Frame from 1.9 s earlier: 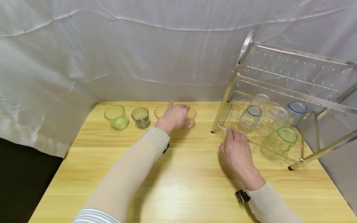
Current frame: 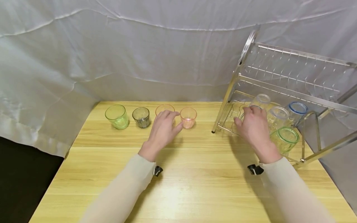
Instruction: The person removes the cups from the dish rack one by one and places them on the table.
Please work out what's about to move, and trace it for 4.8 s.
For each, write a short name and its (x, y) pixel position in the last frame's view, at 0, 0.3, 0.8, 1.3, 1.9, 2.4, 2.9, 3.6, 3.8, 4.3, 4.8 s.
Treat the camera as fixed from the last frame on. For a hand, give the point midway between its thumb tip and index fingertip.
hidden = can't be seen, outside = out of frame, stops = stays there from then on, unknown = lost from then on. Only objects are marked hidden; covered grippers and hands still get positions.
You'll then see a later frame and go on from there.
small blue-gray glass cup: hidden hidden (250, 118) (249, 118) (246, 118) (242, 116) (232, 124) (203, 134) (195, 136) (183, 139) (182, 140)
left hand: (182, 119) (178, 135) (179, 145) (178, 147) (177, 145) (175, 142) (175, 140) (178, 140) stops
right hand: (241, 113) (246, 107) (247, 108) (249, 110) (248, 110) (244, 110) (232, 120) (204, 128) (198, 130) (188, 134) (187, 135)

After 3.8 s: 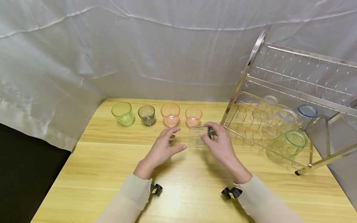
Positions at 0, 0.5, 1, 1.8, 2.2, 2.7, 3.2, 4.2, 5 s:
small blue-gray glass cup: (200, 136) (187, 139) (187, 140) (176, 138) (148, 135) (117, 134) stops
left hand: (184, 137) (186, 137) (185, 138) (178, 137) (148, 131) (121, 129) stops
right hand: (203, 130) (193, 133) (192, 134) (208, 131) (231, 128) (234, 133) unknown

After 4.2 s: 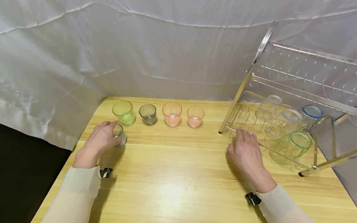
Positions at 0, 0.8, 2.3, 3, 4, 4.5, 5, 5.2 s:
small clear glass cup: (269, 108) (269, 108) (269, 108) hidden (265, 109) (262, 111) (256, 110) (255, 111)
right hand: (236, 136) (236, 136) (238, 129) (261, 98) (268, 98) (263, 101) (259, 103) (258, 102)

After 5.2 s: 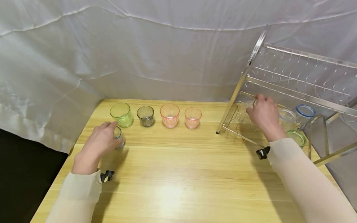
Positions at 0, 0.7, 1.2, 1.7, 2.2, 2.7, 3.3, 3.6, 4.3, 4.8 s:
small clear glass cup: (250, 111) (246, 117) (235, 128) (207, 136) (197, 138) (195, 139) (192, 139) (178, 139) (139, 133) (140, 136)
left hand: (121, 129) (161, 128) (179, 131) (192, 135) (192, 136) (191, 138) (189, 137) (178, 134) (142, 130) (143, 132)
right hand: (254, 103) (250, 112) (237, 125) (208, 133) (200, 136) (199, 137) (204, 133) (221, 129) (239, 136) (239, 138)

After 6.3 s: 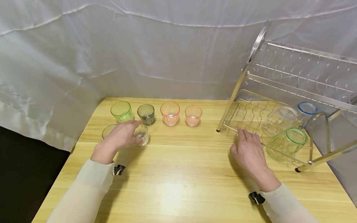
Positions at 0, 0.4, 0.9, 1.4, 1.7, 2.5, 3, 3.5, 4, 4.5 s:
large green glass cup: (287, 144) (287, 144) (287, 144) (287, 144) (287, 144) (286, 142) (285, 142) (279, 138) (272, 133) (265, 129)
right hand: (239, 136) (239, 136) (238, 136) (244, 130) (262, 123) (286, 127) (284, 129) (282, 125) (273, 121) (265, 120)

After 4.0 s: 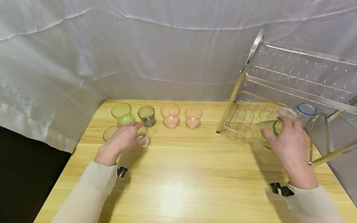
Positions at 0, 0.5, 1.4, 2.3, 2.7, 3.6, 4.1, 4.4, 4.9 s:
large green glass cup: (271, 133) (263, 129) (226, 133) (193, 137) (190, 137) (185, 136) (167, 132) (165, 133) (165, 135)
left hand: (145, 131) (146, 130) (171, 129) (189, 134) (189, 135) (184, 133) (172, 127) (170, 129) (171, 131)
right hand: (272, 122) (265, 121) (228, 126) (197, 130) (196, 130) (205, 127) (230, 128) (235, 132) (236, 136)

